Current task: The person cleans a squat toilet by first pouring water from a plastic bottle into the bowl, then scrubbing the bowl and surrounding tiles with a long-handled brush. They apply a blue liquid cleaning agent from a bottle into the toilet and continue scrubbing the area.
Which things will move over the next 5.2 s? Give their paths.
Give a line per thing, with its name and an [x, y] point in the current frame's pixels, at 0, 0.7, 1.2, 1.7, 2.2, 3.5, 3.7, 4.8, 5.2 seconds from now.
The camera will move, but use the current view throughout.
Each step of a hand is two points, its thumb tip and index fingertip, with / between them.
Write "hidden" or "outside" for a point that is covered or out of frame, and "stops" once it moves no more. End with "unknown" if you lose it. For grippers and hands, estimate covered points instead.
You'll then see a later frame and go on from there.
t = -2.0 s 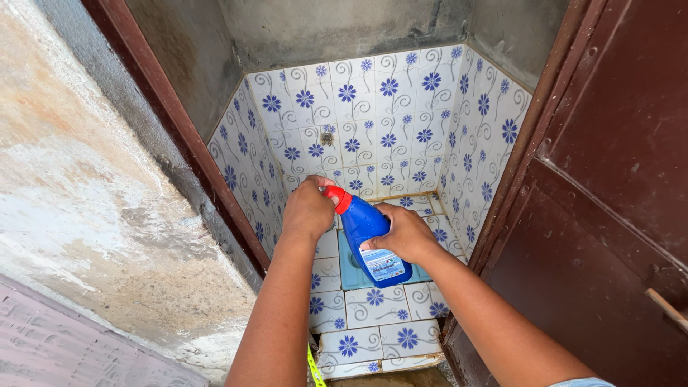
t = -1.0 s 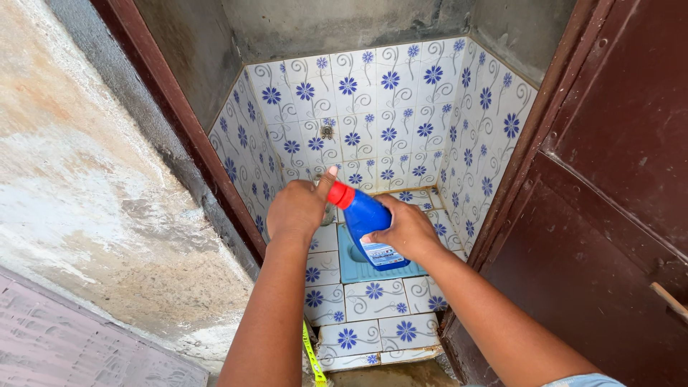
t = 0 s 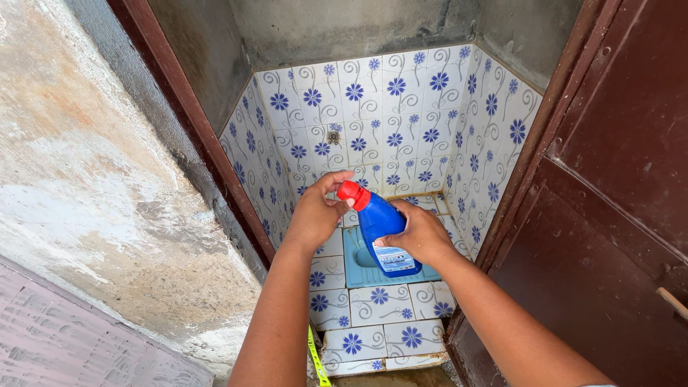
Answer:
blue toilet cleaner bottle: [383, 231] [370, 230] [361, 228] [360, 228] [355, 223] [350, 228] [348, 217] [381, 207] [386, 217]
small red bottle cap: [347, 190] [332, 190] [320, 185] [300, 190] [312, 215] [316, 222] [317, 211] [329, 215] [328, 229]
left hand: [356, 203]/[350, 171] [339, 173]/[328, 187] [320, 169]/[316, 185] [310, 181]/[300, 187] [326, 198]/[324, 206] [353, 219]/[335, 211] [351, 211]/[335, 203] [342, 216]/[330, 210] [334, 222]/[330, 230]
right hand: [380, 249]/[388, 209] [364, 244]/[368, 205] [357, 242]/[367, 205] [352, 241]/[363, 204] [347, 238]/[362, 204] [347, 240]/[348, 208] [351, 233]/[350, 200] [380, 218]/[384, 205] [386, 224]/[388, 212]

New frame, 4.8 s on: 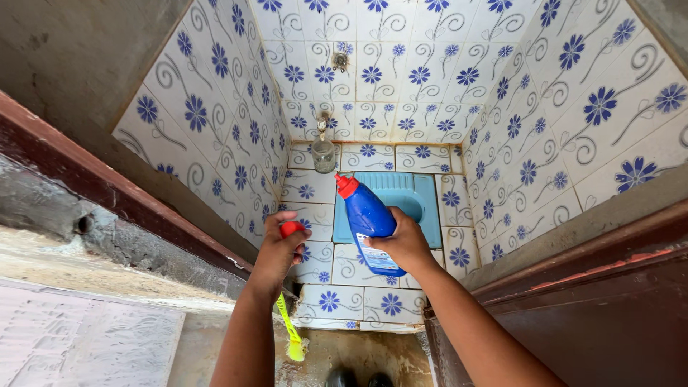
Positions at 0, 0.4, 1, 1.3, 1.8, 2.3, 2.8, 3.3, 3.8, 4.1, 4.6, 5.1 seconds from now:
blue toilet cleaner bottle: [371, 224] [377, 224] [370, 226] [365, 224] [360, 217] [349, 206] [364, 157] [451, 117] [541, 157] [513, 207] [441, 238] [372, 248]
small red bottle cap: [290, 229] [295, 228] [295, 238] [301, 235] [303, 246] [302, 246] [304, 237] [343, 165] [368, 175] [351, 201] [324, 222] [316, 238]
left hand: [308, 236]/[294, 218] [303, 221]/[298, 227] [302, 232]/[300, 237] [308, 232]/[304, 233] [309, 241]/[302, 247] [309, 241]/[302, 247] [312, 234]/[304, 238] [348, 167]/[340, 162] [374, 178]/[367, 172] [357, 205]/[348, 200] [331, 225]/[321, 222] [322, 241]/[311, 239]
right hand: [365, 243]/[376, 218] [375, 238]/[382, 216] [373, 238]/[374, 221] [370, 236]/[369, 220] [364, 227]/[360, 211] [356, 215]/[352, 200] [365, 165]/[366, 150] [441, 123]/[458, 105] [525, 156]/[554, 148] [501, 200]/[525, 197] [432, 236]/[449, 224] [367, 253]/[375, 240]

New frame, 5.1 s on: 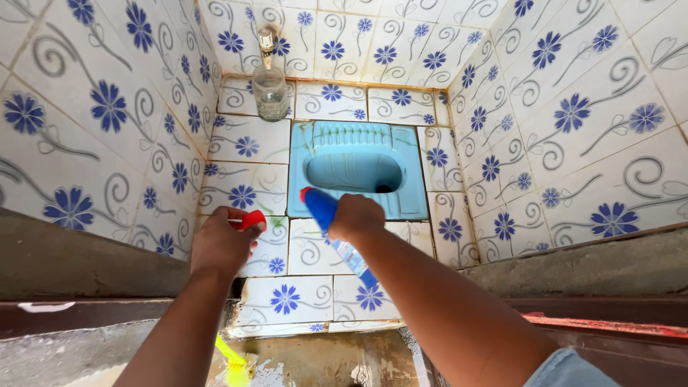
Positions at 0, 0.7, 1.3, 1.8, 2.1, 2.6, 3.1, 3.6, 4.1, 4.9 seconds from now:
blue toilet cleaner bottle: [340, 232] [388, 263] [419, 167] [421, 119] [438, 140] [381, 116] [331, 205] [332, 238] stops
small red bottle cap: [253, 220] [244, 233] [244, 212] [249, 204] [251, 200] [252, 173] [268, 189] [253, 217] [254, 234] [258, 224]
left hand: [264, 226]/[245, 222] [258, 239]/[237, 234] [253, 217]/[234, 213] [259, 207]/[239, 206] [261, 203]/[241, 202] [254, 171]/[252, 175] [261, 182]/[270, 190] [239, 208]/[253, 224] [242, 222]/[259, 244] [259, 236]/[259, 211]
right hand: [334, 239]/[343, 219] [388, 275]/[391, 251] [412, 174]/[425, 147] [405, 122]/[427, 93] [423, 142]/[443, 113] [378, 138]/[384, 104] [336, 231]/[335, 188] [339, 264]/[329, 216] [352, 269]/[335, 219] [350, 261]/[331, 215]

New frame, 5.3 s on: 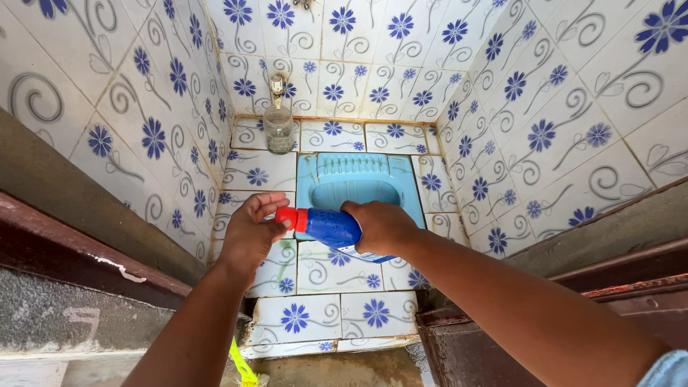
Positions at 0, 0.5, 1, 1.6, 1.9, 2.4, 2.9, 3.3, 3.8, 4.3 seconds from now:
blue toilet cleaner bottle: [344, 231] [342, 232] [344, 232] [344, 230] [340, 227] [339, 231] [343, 234] [343, 248] [341, 284] outside
small red bottle cap: [285, 217] [285, 221] [285, 219] [283, 217] [282, 213] [284, 219] [293, 221] [294, 242] [295, 285] outside
left hand: [288, 220]/[282, 201] [290, 213]/[284, 224] [291, 210]/[276, 204] [295, 232]/[292, 206] [280, 205]/[287, 198] [281, 203]/[280, 186] [292, 229]/[295, 207] [298, 232]/[288, 245] [301, 285]/[288, 285] outside
right hand: [363, 251]/[345, 216] [360, 251]/[344, 218] [359, 251]/[342, 217] [360, 249]/[342, 215] [357, 248]/[340, 213] [357, 250]/[338, 215] [360, 253]/[342, 217] [362, 265]/[343, 231] [364, 300]/[340, 269] outside/[291, 385]

